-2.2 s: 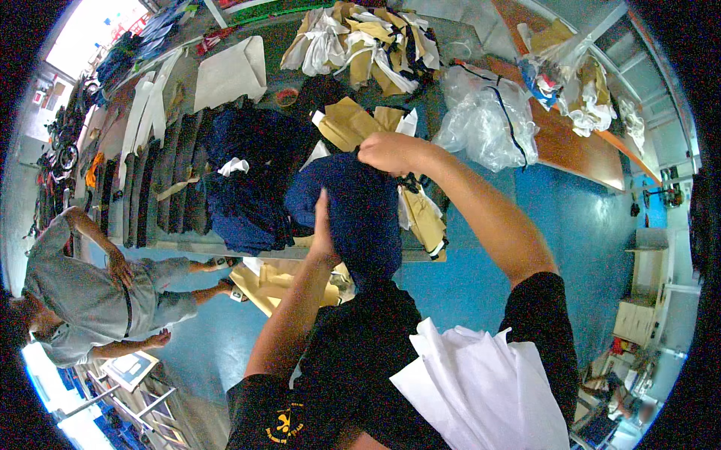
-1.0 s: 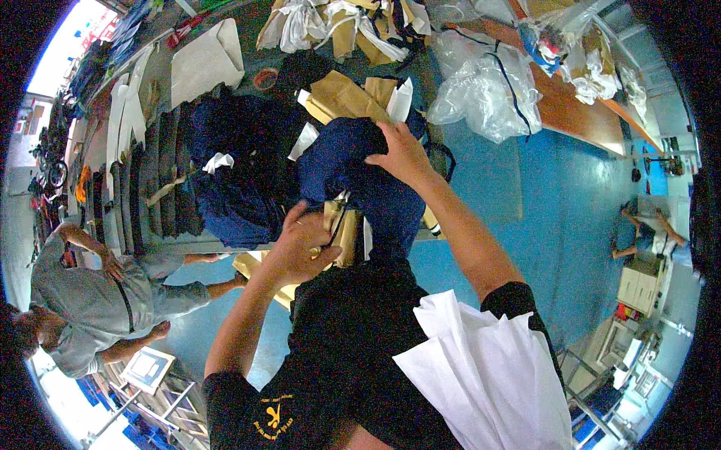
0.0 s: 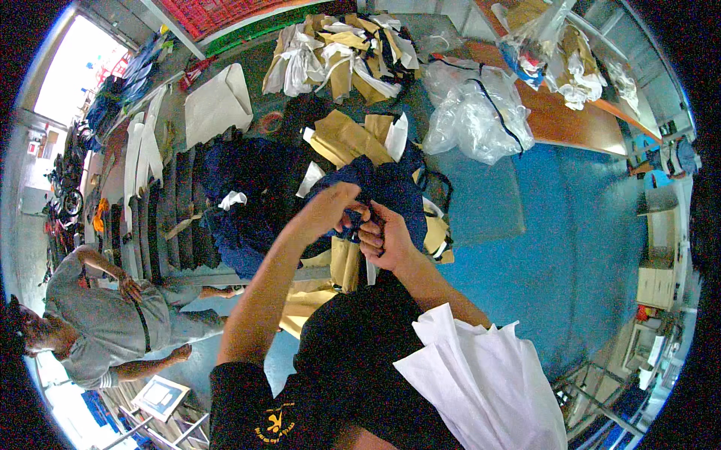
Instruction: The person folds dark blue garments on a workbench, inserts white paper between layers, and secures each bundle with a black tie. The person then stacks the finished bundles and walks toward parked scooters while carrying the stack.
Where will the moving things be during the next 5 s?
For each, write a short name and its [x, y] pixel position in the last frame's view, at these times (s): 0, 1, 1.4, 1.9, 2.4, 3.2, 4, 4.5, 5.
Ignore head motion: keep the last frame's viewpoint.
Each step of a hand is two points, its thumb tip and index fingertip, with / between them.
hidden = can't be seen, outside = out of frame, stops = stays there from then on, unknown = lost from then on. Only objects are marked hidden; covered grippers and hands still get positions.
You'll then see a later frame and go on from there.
black fabric tie: [360, 218] [361, 205] [354, 199] [374, 198] [377, 193] [385, 195] [401, 201] [394, 203] [384, 193]
left hand: [355, 190]/[361, 196] [300, 173]/[308, 180] [348, 173]/[347, 179] [377, 195]/[370, 191] [362, 164]/[364, 169] [385, 172]/[385, 160] [395, 206]/[391, 202] [389, 202]/[388, 195] [374, 200]/[368, 199]
right hand: [377, 200]/[372, 218] [402, 209]/[403, 208] [365, 213]/[365, 204] [385, 203]/[385, 208] [400, 208]/[400, 211] [377, 212]/[377, 213] [405, 196]/[409, 196] [395, 190]/[390, 198] [390, 207]/[397, 172]

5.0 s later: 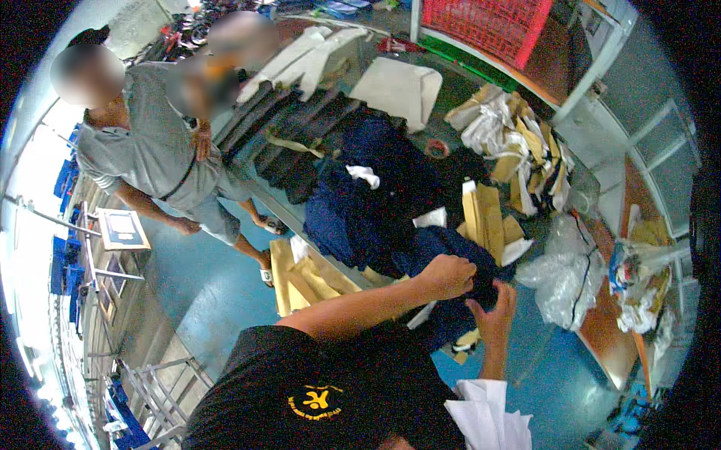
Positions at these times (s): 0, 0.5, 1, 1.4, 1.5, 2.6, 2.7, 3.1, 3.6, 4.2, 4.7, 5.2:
navy fabric bundle: [453, 270] [454, 301] [415, 229] [370, 174] [354, 209] stops
black fabric tie: [479, 287] [443, 255] hidden hidden hidden hidden hidden hidden hidden hidden hidden hidden
tied tan paper-wrapped bundle: [484, 219] [484, 219] [484, 219] [484, 219] [484, 219] [480, 248] [488, 255] [485, 250] [514, 283] [508, 272] [523, 293] [523, 293]
tied tan paper bundle with white edge: hidden hidden hidden [426, 293] [426, 293] [426, 293] [426, 293] [426, 293] [426, 293] [426, 293] [456, 279] [463, 285]
left hand: [468, 285]/[464, 280] [415, 312]/[417, 295] [382, 308]/[377, 263] [336, 220]/[322, 193] [338, 234]/[332, 211] [309, 335]/[305, 328] [316, 342]/[313, 335] [314, 347]/[309, 339] [302, 372]/[303, 372] [364, 330]/[355, 317] [399, 325]/[380, 297] [419, 349]/[410, 324]
right hand: [473, 300]/[499, 282] [478, 303]/[485, 280] [457, 219]/[430, 199] [390, 182]/[390, 176] [382, 236]/[389, 226] [460, 285]/[489, 279] [464, 298]/[486, 289] [473, 289]/[496, 287] [524, 316]/[518, 309] [485, 307]/[502, 297] [464, 296]/[486, 285] [448, 295]/[472, 293]

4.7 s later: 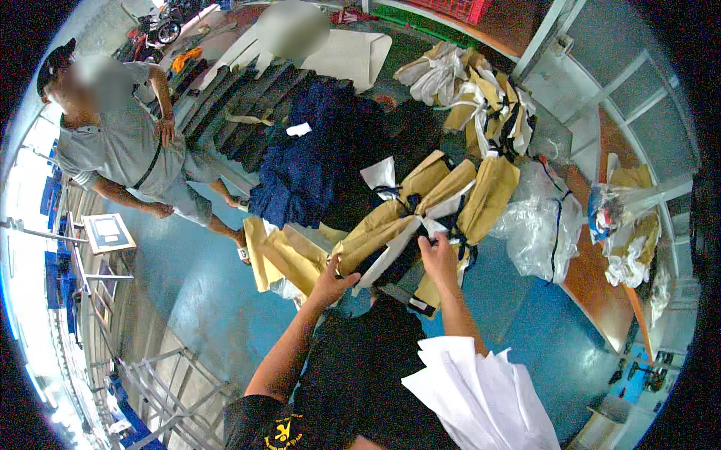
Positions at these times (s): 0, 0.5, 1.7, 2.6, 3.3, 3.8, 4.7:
tied tan paper bundle with white edge: [408, 223] [420, 232] [443, 227] stops
navy fabric bundle: [389, 205] [389, 205] [374, 290] [178, 333] [123, 343] [128, 343] [166, 351]
black fabric tie: hidden [391, 200] [422, 215] [266, 255] [231, 282] [204, 285] [329, 242]
tan paper sheet: hidden [374, 227] [410, 259] [248, 259] [162, 261] [148, 274] [213, 298]
white paper sheet: hidden hidden hidden [209, 259] [165, 286] [154, 296] [218, 322]
left hand: [358, 277]/[338, 252] [382, 301]/[371, 276] [415, 303]/[416, 283] [207, 274]/[233, 252] [197, 297]/[205, 274] [182, 295]/[193, 278] [186, 317]/[194, 295]
right hand: [419, 240]/[443, 228] [405, 242]/[435, 241] [447, 234]/[430, 225] [270, 272]/[273, 269] [219, 303]/[225, 294] [209, 306]/[198, 299] [434, 188]/[391, 187]

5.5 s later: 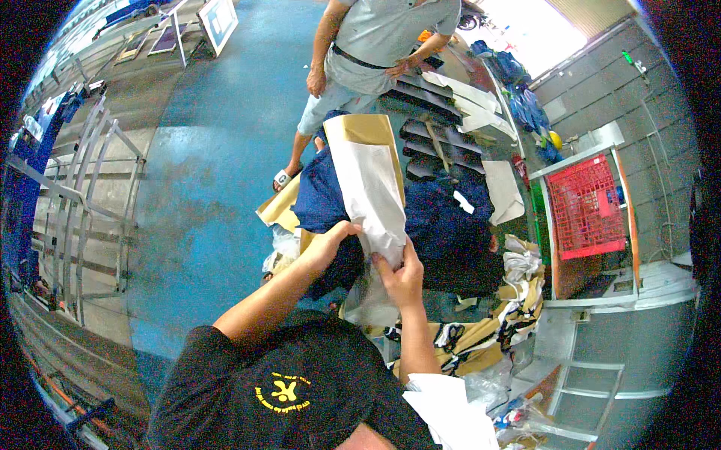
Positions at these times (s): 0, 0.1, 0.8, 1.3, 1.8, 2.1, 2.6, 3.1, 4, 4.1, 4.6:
navy fabric bundle: [332, 214] [331, 213] [334, 207] [335, 200] [311, 200] [272, 187] [279, 198] [273, 213] [201, 165] [204, 170] [315, 220]
tan paper sheet: [363, 133] [361, 132] [432, 165] hidden hidden hidden hidden hidden hidden hidden [289, 287]
white paper sheet: [374, 208] [373, 208] [452, 227] [465, 232] [405, 239] [379, 239] [451, 244] [377, 254] [354, 248] stops
left hand: [356, 227]/[362, 231] [352, 226]/[355, 231] [338, 239]/[336, 233] [295, 223]/[300, 224] [272, 212]/[291, 204] [234, 210]/[258, 199] [233, 209]/[256, 200] [218, 175]/[237, 167] [166, 116]/[168, 114] [178, 122]/[180, 123] [324, 213]/[328, 224]
right hand: [372, 259]/[400, 233] [378, 257]/[396, 235] [387, 252]/[371, 243] [369, 251]/[364, 242] [308, 292]/[313, 253] [311, 283]/[322, 261] [362, 250]/[339, 241] [352, 261]/[347, 259] [338, 228]/[342, 231] [335, 226]/[338, 227] [308, 267]/[329, 223]

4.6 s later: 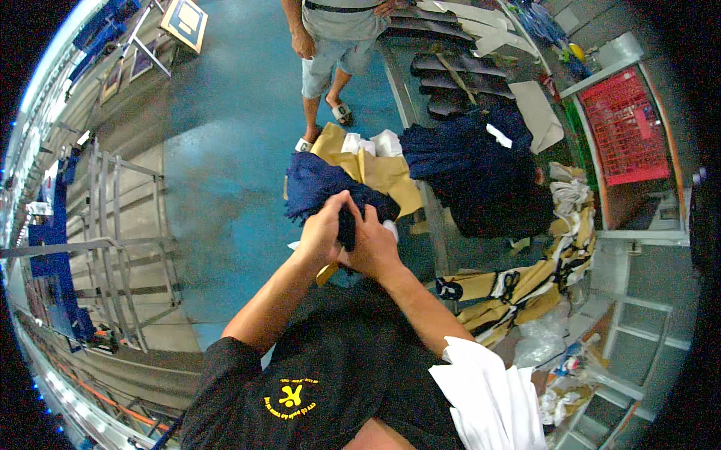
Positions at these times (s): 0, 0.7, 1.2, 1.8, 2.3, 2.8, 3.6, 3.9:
navy fabric bundle: [336, 200] [412, 217] [415, 219] [378, 230] [356, 253] [379, 253] [425, 273] [422, 254]
black fabric tie: hidden hidden hidden hidden hidden [475, 289] [504, 272] [526, 303]
tan paper sheet: [327, 273] [376, 238] [367, 179] [335, 177] stops
left hand: [342, 190]/[351, 200] [413, 222]/[413, 210] [346, 178]/[352, 165] [382, 255]/[378, 252] [376, 257]/[370, 256] [375, 251]/[379, 259] [428, 273]/[429, 284] [414, 261]/[411, 272]
right hand: [341, 251]/[353, 199] [426, 227]/[418, 216] [442, 232]/[444, 210] [354, 277]/[351, 250] [387, 312]/[371, 288] [486, 287]/[483, 281] [495, 262]/[495, 261] [541, 303]/[535, 294]

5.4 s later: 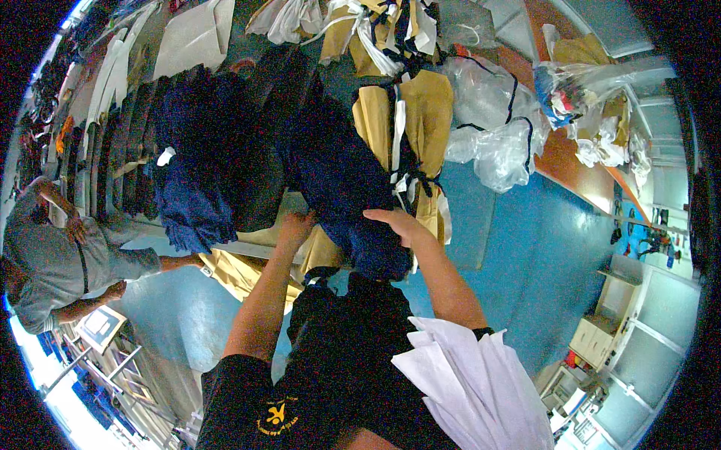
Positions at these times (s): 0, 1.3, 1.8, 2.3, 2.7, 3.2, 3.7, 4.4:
black fabric tie: hidden [357, 240] [340, 224] [334, 210] [343, 194] [351, 199] [347, 200] [335, 206]
left hand: [313, 214]/[303, 217] [410, 202]/[392, 199] [335, 209]/[338, 217] [258, 162]/[264, 164] [374, 163]/[371, 159] [350, 197]/[354, 184] [340, 200]/[344, 197] [310, 192]/[305, 192]
right hand: [367, 218]/[372, 221] [336, 227]/[335, 227] [349, 220]/[351, 240] [381, 226]/[371, 220] [337, 205]/[338, 199] [357, 198]/[354, 206] [351, 199]/[357, 195] [360, 214]/[369, 211]

